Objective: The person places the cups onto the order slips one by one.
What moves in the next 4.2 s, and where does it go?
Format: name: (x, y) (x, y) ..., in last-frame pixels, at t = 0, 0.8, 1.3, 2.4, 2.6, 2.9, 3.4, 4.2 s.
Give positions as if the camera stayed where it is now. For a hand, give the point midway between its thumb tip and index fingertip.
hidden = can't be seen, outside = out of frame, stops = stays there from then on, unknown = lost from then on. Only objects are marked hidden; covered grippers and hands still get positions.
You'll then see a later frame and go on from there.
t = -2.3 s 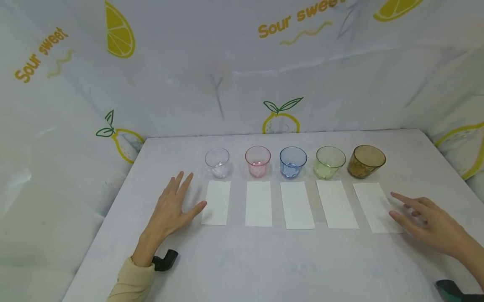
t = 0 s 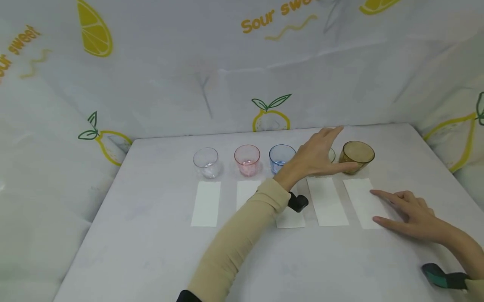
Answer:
amber glass cup: (356, 156) (356, 156) (360, 156) (384, 162) (383, 169) (382, 180) (378, 188) (377, 191)
left hand: (357, 146) (369, 152) (367, 155) (393, 161) (391, 168) (391, 180) (386, 188) (385, 191)

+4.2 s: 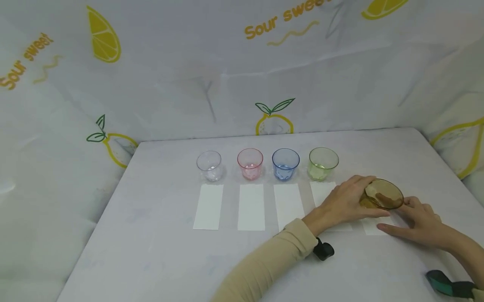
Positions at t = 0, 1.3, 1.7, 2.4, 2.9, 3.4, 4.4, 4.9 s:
green glass cup: (322, 163) (322, 163) (322, 163) (322, 163) (322, 163) (322, 163) (331, 157) (334, 161)
left hand: (389, 197) (361, 174) (348, 162) (331, 152) (332, 156) (334, 161) (342, 155) (345, 158)
right hand: (392, 215) (401, 200) (392, 199) (358, 211) (347, 212) stops

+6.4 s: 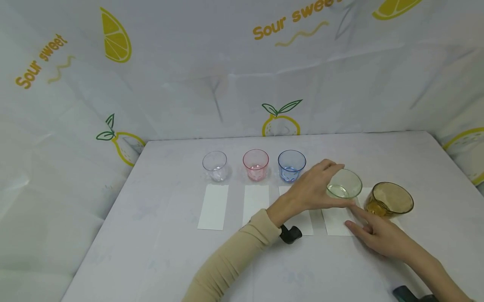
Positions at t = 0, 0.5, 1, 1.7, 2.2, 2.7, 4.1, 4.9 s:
green glass cup: (343, 186) (344, 194) (341, 197) stops
left hand: (356, 186) (355, 193) (353, 196) (353, 194) (352, 194) (352, 195) (339, 182) (303, 158)
right hand: (354, 215) (353, 216) (353, 215) (353, 217) (353, 216) (352, 216) (372, 215) (351, 204)

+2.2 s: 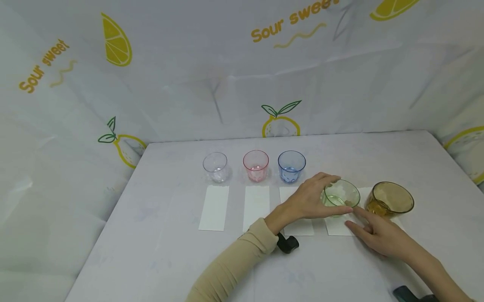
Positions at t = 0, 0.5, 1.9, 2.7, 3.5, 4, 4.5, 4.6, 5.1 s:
left hand: (352, 195) (352, 195) (339, 182) (303, 158) (304, 160) stops
right hand: (353, 216) (353, 216) (372, 215) (350, 204) (313, 209) (309, 211) stops

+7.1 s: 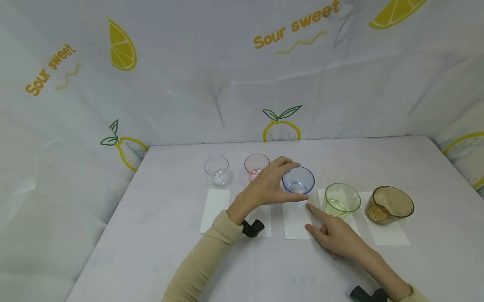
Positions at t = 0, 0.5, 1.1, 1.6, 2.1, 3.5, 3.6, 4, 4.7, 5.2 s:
blue glass cup: (298, 183) (301, 190) (299, 198) stops
left hand: (309, 183) (312, 189) (311, 198) (310, 203) (309, 202) (304, 195) (301, 193) (285, 184) (267, 168) (267, 166)
right hand: (311, 218) (312, 217) (312, 217) (312, 217) (312, 217) (315, 230) (313, 232) (294, 232) (267, 218) (267, 215)

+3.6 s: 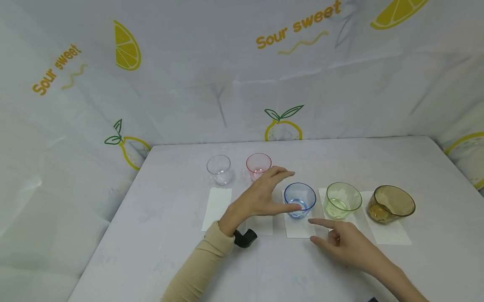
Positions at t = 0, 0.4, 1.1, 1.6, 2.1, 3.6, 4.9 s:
left hand: (303, 192) (287, 183) (269, 167) (269, 165) (269, 165) (267, 164) (261, 171)
right hand: (314, 230) (295, 231) (269, 216) stops

